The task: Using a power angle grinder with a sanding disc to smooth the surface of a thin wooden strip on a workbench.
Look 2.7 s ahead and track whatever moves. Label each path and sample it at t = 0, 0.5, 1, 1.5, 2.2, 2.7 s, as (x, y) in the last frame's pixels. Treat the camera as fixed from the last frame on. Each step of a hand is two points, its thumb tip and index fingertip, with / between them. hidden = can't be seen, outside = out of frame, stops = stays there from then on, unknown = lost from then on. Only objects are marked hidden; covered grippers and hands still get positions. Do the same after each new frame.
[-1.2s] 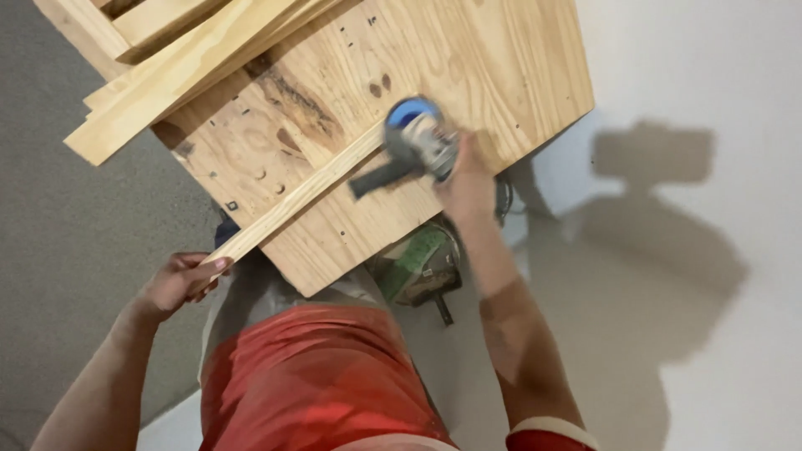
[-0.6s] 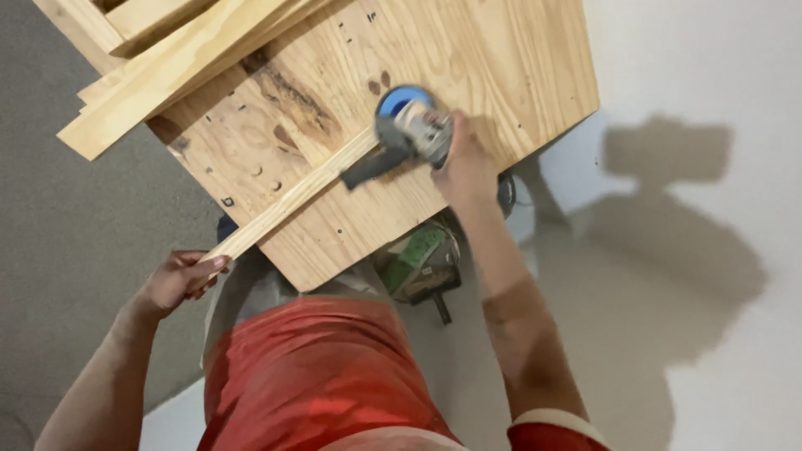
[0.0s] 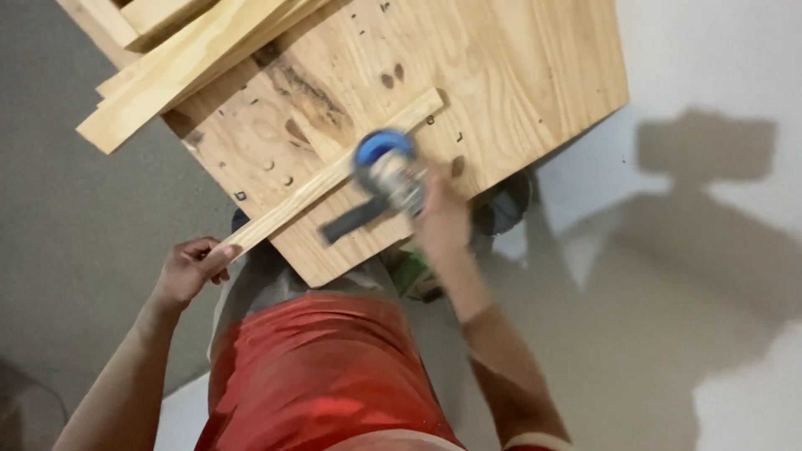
angle grinder with blue sanding disc: (391, 177) (396, 169) (373, 189) (295, 239) (328, 201) (438, 117)
thin wooden strip: (330, 177) (330, 178) (315, 185) (315, 180) (311, 180) (318, 180)
left hand: (236, 249)/(230, 262) (229, 245)/(227, 269) (224, 246)/(226, 286) (225, 239)/(226, 284) (220, 235)/(218, 271) (225, 241)/(236, 274)
right hand: (416, 199)/(424, 174) (420, 209)/(435, 159) (406, 229)/(410, 182) (342, 246)/(319, 219) (371, 230)/(364, 190) (450, 173)/(475, 113)

